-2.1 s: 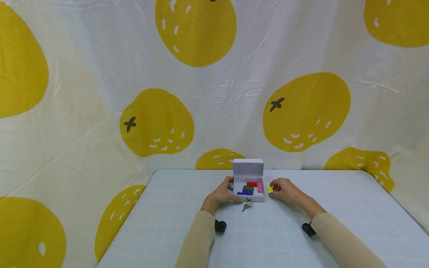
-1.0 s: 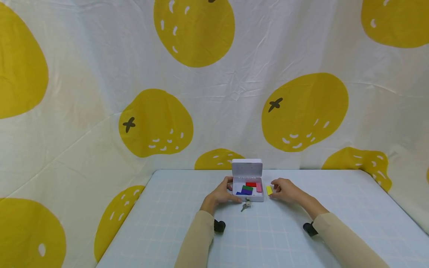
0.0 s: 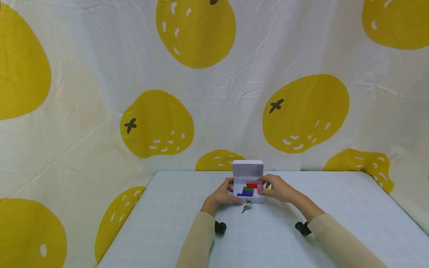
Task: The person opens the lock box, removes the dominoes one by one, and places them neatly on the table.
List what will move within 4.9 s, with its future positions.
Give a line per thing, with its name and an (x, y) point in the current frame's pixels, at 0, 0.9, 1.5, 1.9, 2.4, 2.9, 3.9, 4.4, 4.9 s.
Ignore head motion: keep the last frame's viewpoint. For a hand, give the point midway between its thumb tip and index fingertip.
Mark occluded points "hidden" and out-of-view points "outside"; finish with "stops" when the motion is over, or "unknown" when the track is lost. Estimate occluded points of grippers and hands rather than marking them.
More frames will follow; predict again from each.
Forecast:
purple domino: (247, 194) (247, 194) (241, 190) (240, 190) (242, 191) (241, 191) (239, 190) stops
right hand: (258, 189) (244, 193) stops

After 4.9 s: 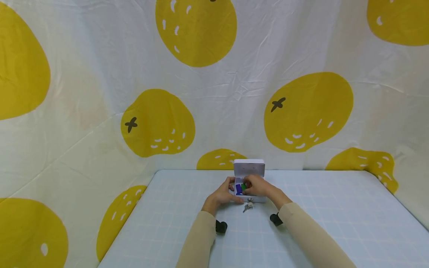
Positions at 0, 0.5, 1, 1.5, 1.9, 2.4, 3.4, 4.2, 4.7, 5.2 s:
green domino: (244, 187) (246, 186) (250, 184) (256, 184) (262, 185) (271, 187) (280, 190) stops
right hand: (242, 190) (245, 189) (249, 188) (256, 188) (261, 190) (271, 191) (280, 194) stops

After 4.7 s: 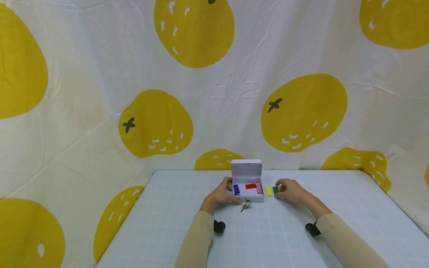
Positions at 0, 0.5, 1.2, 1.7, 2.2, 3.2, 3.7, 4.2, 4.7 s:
right hand: (276, 193) (278, 193) (265, 189) (252, 188) (242, 188) (237, 188) stops

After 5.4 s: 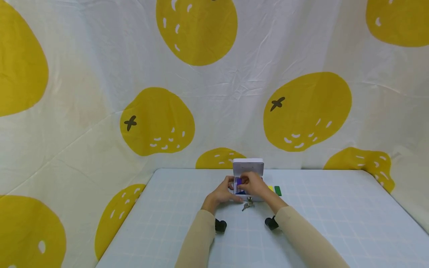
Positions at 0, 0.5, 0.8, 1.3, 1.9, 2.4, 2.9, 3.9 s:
purple domino: (239, 182) (245, 181) (249, 181) (256, 183) (265, 184) (274, 184) (281, 187) (285, 189)
right hand: (238, 185) (244, 185) (249, 185) (255, 188) (264, 188) (273, 189) (280, 191) (286, 193)

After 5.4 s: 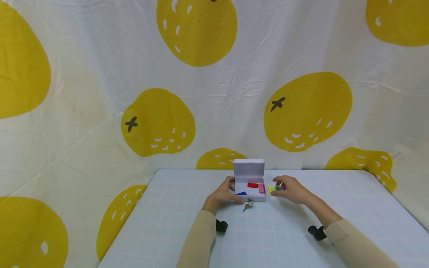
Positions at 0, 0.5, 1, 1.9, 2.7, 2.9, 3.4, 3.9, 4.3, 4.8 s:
right hand: (272, 190) (256, 189) (248, 189) (242, 191) (238, 193) (238, 193) (238, 192) (238, 193) (238, 191) (244, 190)

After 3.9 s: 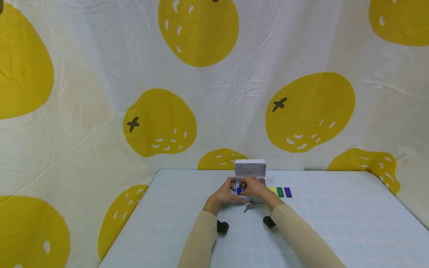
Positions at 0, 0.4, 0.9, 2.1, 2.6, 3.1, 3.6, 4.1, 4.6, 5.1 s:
blue domino: (239, 191) (240, 189) (246, 187) (262, 186) (270, 186) (281, 188) (287, 190) (294, 189) stops
right hand: (239, 194) (239, 192) (245, 190) (260, 189) (269, 191) (280, 192) (287, 193) (294, 194) stops

